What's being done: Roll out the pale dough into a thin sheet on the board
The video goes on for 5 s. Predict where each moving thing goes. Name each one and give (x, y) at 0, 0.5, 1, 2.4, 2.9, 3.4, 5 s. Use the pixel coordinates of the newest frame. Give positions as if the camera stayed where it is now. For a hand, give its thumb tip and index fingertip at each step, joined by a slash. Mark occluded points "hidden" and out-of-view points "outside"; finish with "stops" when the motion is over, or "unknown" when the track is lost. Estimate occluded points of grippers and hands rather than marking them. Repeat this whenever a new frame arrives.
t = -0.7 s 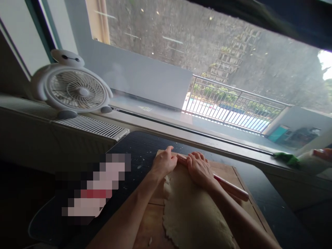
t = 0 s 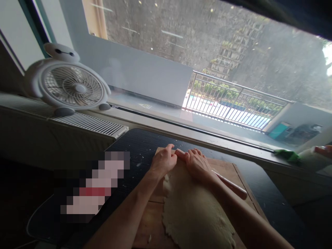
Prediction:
wooden rolling pin: (210, 172) (210, 167) (212, 166) (222, 173) (222, 175) (222, 177) hidden

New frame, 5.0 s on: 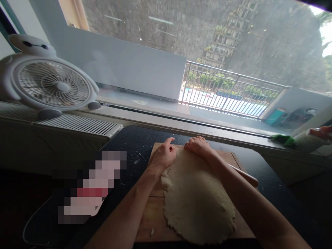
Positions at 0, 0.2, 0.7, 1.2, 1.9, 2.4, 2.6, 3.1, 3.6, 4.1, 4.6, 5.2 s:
wooden rolling pin: hidden (222, 167) (225, 160) (245, 178) (266, 192) (266, 194) (268, 194) (268, 193) (226, 171) (223, 170) (213, 165) (209, 163)
pale dough sheet: (197, 195) (198, 194) (197, 193) (197, 190) (199, 191) (199, 189) (199, 188) (194, 189) (187, 188) (186, 191) (186, 192) (186, 195)
left hand: (174, 148)/(173, 138) (174, 148)/(173, 138) (174, 147)/(173, 137) (184, 149)/(177, 153) (203, 156)/(198, 154) unknown

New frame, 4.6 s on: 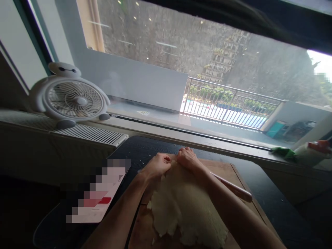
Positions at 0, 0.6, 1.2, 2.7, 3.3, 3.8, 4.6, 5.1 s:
wooden rolling pin: (213, 176) (209, 174) (207, 179) (206, 181) (207, 177) (206, 176) (207, 173) (207, 172)
left hand: (172, 167)/(173, 164) (167, 160)/(169, 154) (167, 158)/(169, 155) (167, 161)/(170, 157) stops
right hand: (181, 154)/(180, 156) (176, 155)/(176, 156) (174, 155)/(174, 157) (174, 156)/(174, 158) (175, 157)/(178, 157) (177, 155)/(178, 153) (178, 155)/(180, 155) (180, 153)/(183, 151)

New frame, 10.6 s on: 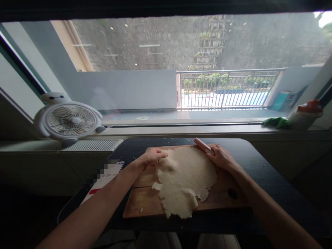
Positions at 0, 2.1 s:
left hand: (170, 156)/(170, 158) (158, 161)/(157, 147)

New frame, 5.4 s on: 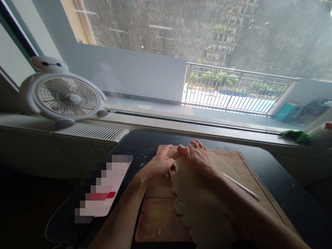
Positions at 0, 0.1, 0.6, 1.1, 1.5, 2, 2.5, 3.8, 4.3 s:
wooden rolling pin: (217, 172) (217, 168) (227, 171) (221, 156) (223, 157) (226, 168) (226, 174) (222, 176) (229, 165)
pale dough sheet: (203, 199) (204, 198) (201, 189) stops
left hand: (173, 162)/(173, 146) (174, 162)/(173, 146) (204, 155)/(202, 146) (209, 142)/(206, 142) (210, 144)/(207, 141) (206, 154)/(207, 150) (208, 166)/(214, 155) (218, 165)/(217, 156) (224, 151)/(222, 145)
right hand: (188, 146)/(189, 147) (188, 144)/(191, 144) (224, 170)/(218, 168) (236, 152)/(233, 152) (235, 147)/(231, 149) (242, 178)/(239, 162) (248, 195)/(242, 179) (236, 196)/(235, 176) (246, 177)/(245, 163)

